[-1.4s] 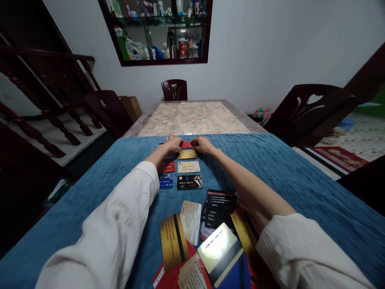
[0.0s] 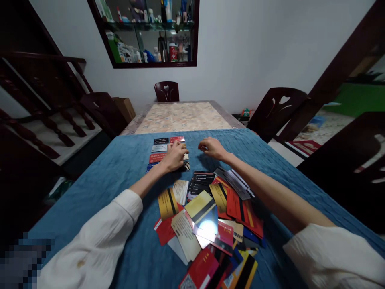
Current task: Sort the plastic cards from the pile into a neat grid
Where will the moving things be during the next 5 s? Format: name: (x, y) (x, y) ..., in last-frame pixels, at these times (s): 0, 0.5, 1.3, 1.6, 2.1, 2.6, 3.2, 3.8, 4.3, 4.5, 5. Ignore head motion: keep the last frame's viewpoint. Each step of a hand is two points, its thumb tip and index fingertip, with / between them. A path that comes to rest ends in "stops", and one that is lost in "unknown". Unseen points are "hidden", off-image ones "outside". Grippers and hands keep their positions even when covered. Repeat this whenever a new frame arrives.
pale lavender card with dark stripe: (237, 184) (237, 184) (223, 181) (221, 183) (222, 189) (220, 186) (220, 182) (222, 181) (231, 179) (235, 181) (224, 184)
left hand: (183, 157)/(189, 155) (204, 177)/(211, 176) (209, 188)/(216, 185) (215, 191)/(218, 185) (214, 197)/(215, 192) (213, 192)/(213, 192) (209, 180)/(214, 182) (208, 181)/(214, 181) (210, 181)/(214, 182) (213, 181)/(218, 182) (219, 188)/(222, 189)
right hand: (203, 149)/(198, 150) (222, 164)/(219, 165) (224, 185)/(220, 181) (220, 190)/(215, 187) (230, 196)/(222, 188) (230, 192)/(224, 187) (232, 185)/(228, 183) (233, 185)/(230, 185) (240, 180)/(234, 177) (239, 181)/(230, 177) (228, 188)/(221, 185)

